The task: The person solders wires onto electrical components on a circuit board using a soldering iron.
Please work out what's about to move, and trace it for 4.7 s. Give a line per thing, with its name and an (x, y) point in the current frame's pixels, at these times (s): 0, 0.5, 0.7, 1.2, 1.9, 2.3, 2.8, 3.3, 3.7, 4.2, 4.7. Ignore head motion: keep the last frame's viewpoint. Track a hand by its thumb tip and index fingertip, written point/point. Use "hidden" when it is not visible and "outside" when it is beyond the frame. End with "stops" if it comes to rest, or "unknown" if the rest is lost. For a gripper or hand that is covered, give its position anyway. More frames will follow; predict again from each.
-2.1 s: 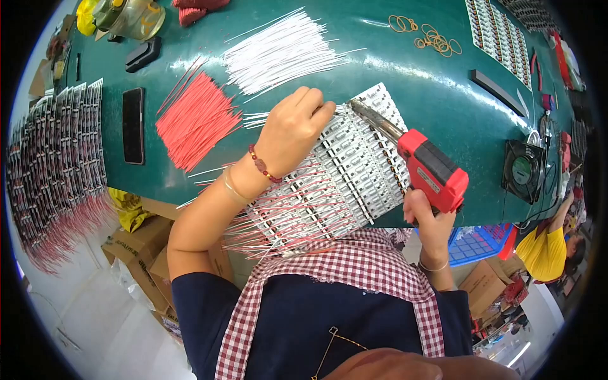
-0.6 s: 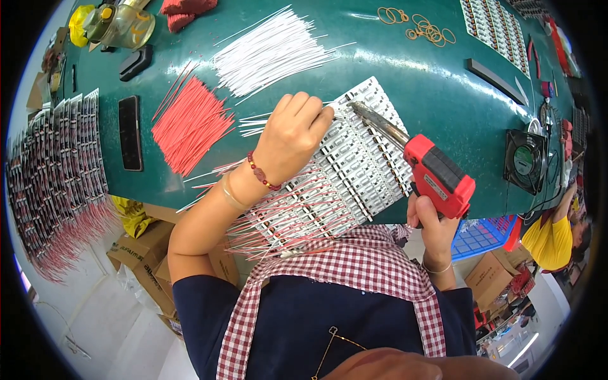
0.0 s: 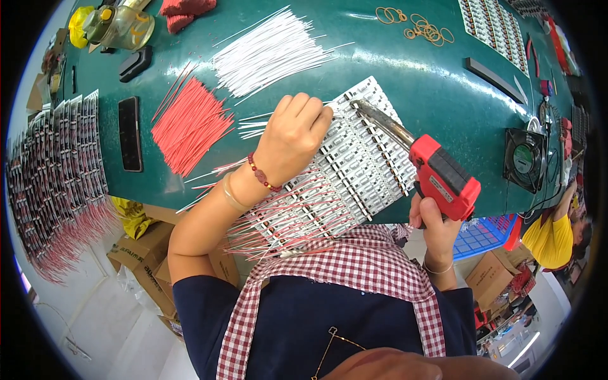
red soldering gun: (440, 173) (436, 178) (431, 177) (436, 181) (433, 179) (444, 183) (443, 188) (431, 187) (436, 191) (431, 188) (444, 199)
bunch of white wires: (265, 123) (269, 132) (271, 131) (272, 138) (272, 140) (273, 141) (272, 142) (278, 147) (278, 147) (278, 148) (276, 143)
left hand: (317, 122)/(329, 112) (323, 132)/(337, 120) (324, 135)/(339, 121) (323, 134)/(338, 121) (324, 133)/(338, 121) (325, 132)/(337, 122) (329, 136)/(343, 125) (331, 140)/(346, 129) stops
right hand: (416, 199)/(417, 194) (419, 203)/(418, 192) (413, 204)/(413, 191) (412, 208)/(415, 200) (408, 207)/(414, 190) (422, 207)/(419, 190) (432, 213)/(423, 186) (413, 212)/(414, 205) (413, 214)/(415, 205) (410, 212)/(413, 204) (429, 223)/(426, 192)

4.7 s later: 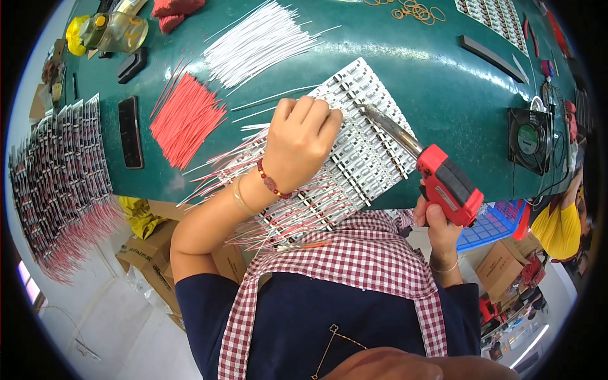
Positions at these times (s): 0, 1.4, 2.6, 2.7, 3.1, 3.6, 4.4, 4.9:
red soldering gun: (445, 181) (438, 190) (439, 200) (436, 199) (443, 204) (439, 212) (440, 214) (456, 210)
bunch of white wires: (267, 130) (283, 142) (291, 146) (291, 147) (293, 147) (293, 143) hidden hidden
left hand: (323, 124)/(338, 115) (334, 141)/(350, 129) (341, 148)/(356, 137) (341, 148)/(356, 136) (341, 150)/(354, 138) (346, 143)/(351, 142) (349, 141)/(354, 137) (283, 54)/(280, 52)
right hand: (430, 206)/(426, 175) (417, 213)/(415, 207) (422, 221)/(419, 200) (421, 220)/(419, 200) (425, 224)/(420, 214) (422, 230)/(416, 220) (418, 233)/(414, 216) (441, 231)/(435, 202)

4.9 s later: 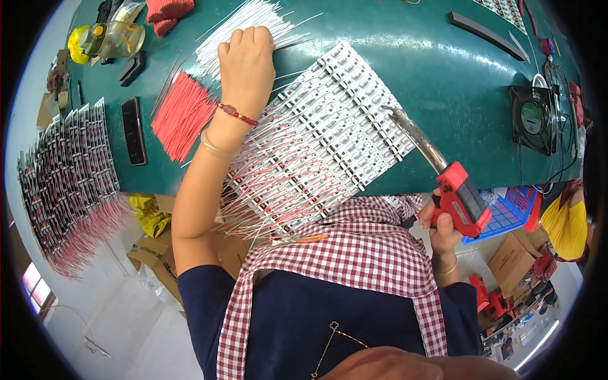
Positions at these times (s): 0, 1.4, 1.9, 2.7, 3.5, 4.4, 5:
red soldering gun: (458, 195) (454, 192) (459, 184) (461, 178) (464, 169) (462, 166) (455, 173)
bunch of white wires: hidden (279, 51) (221, 47) (286, 68) (270, 35) (227, 25) (327, 121)
left hand: (272, 45)/(268, 44) (274, 54)/(274, 47) (210, 35)/(226, 22) (286, 74)/(288, 57) (265, 38)/(262, 36) (237, 24)/(237, 9) (329, 129)/(341, 120)
right hand: (442, 217)/(436, 187) (439, 214)/(430, 187) (446, 205)/(435, 180) (451, 198)/(439, 176) (453, 190)/(440, 167) (455, 186)/(440, 165) (451, 202)/(433, 170)

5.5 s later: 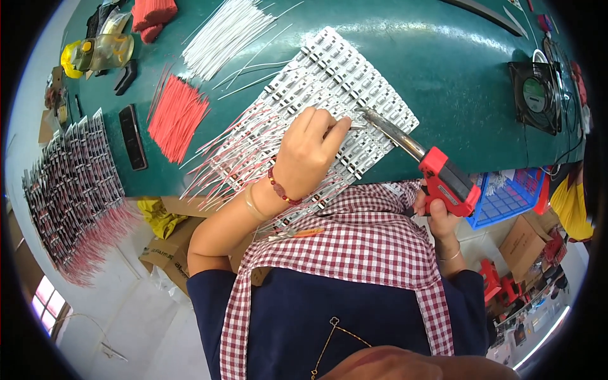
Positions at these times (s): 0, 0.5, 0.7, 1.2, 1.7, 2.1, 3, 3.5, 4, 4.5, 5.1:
red soldering gun: (445, 179) (440, 187) (446, 191) (441, 189) (454, 191) (453, 195) (452, 196) (447, 201) (445, 201) (446, 201) (451, 207)
bunch of white wires: (333, 124) (335, 126) (335, 127) (337, 127) (339, 127) (344, 138) (343, 134) (347, 142) stops
left hand: (332, 136)/(344, 120) (335, 140)/(345, 125) (335, 139)/(345, 125) (337, 141)/(346, 126) (338, 141)/(346, 126) (343, 149)/(355, 135) (343, 147)/(350, 132) (340, 151)/(360, 139) (340, 147)/(353, 142) (344, 152)/(360, 143) (345, 151)/(359, 142)
right hand: (434, 203)/(423, 176) (423, 210)/(421, 188) (427, 213)/(423, 192) (422, 207)/(420, 191) (436, 216)/(431, 185) (442, 220)/(432, 186) (433, 218)/(429, 194) (432, 224)/(427, 199) (431, 222)/(425, 202) (431, 221)/(424, 202) (430, 224)/(425, 214)

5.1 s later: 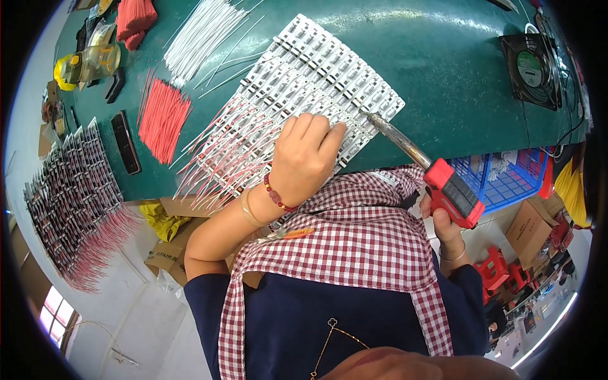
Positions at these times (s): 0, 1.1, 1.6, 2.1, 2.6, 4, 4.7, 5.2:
red soldering gun: (449, 190) (439, 190) (440, 192) (450, 194) (442, 198) (460, 160) (467, 135) (468, 132)
bunch of white wires: (330, 129) (338, 130) (337, 130) (335, 130) (338, 138) (229, 37) hidden hidden
left hand: (330, 135)/(343, 125) (336, 141)/(350, 130) (337, 138)/(348, 129) (336, 136)/(346, 129) (336, 143)/(350, 136) (228, 34)/(218, 35) (167, 102)/(164, 102) (164, 102)/(164, 103)
right hand: (428, 209)/(423, 199) (421, 207)/(418, 196) (420, 210)/(419, 200) (431, 214)/(425, 203) (424, 216)/(420, 209) (453, 186)/(435, 153) (469, 162)/(439, 132) (470, 157)/(440, 128)

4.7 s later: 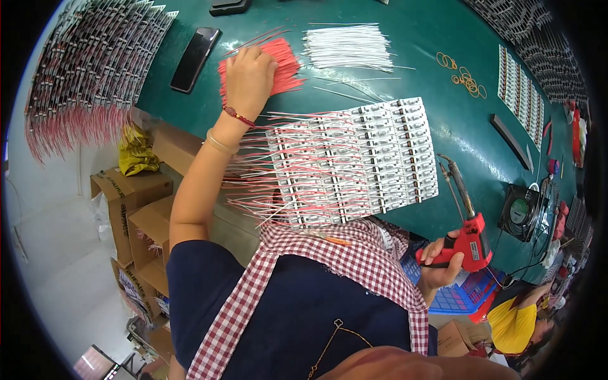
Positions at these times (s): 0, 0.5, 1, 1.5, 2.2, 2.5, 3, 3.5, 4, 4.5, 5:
red soldering gun: (470, 239) (472, 238) (474, 233) (474, 231) (475, 231) (477, 232) (500, 211) (492, 192) (501, 202) (504, 208) (465, 190)
bunch of red wires: (273, 65) (275, 65) (287, 70) (278, 70) (313, 61) (333, 59) (388, 104) (344, 71) (354, 75) (355, 87) (368, 106)
left hand: (276, 63)/(273, 61) (275, 62)/(272, 61) (283, 51)/(296, 42) (280, 66)/(273, 63) (315, 49)/(327, 56) (333, 56)/(344, 49) (390, 106)/(393, 104) (343, 60)/(348, 53) (361, 69)/(366, 64) (359, 84)/(362, 75) (372, 115)/(391, 110)
right hand: (465, 256)/(453, 231) (467, 253)/(455, 228) (469, 250)/(456, 227) (468, 248)/(455, 224) (468, 245)/(456, 224) (472, 249)/(459, 225) (497, 230)/(479, 202) (490, 209)/(471, 186) (499, 220)/(479, 194) (502, 230)/(483, 200) (455, 205)/(446, 193)

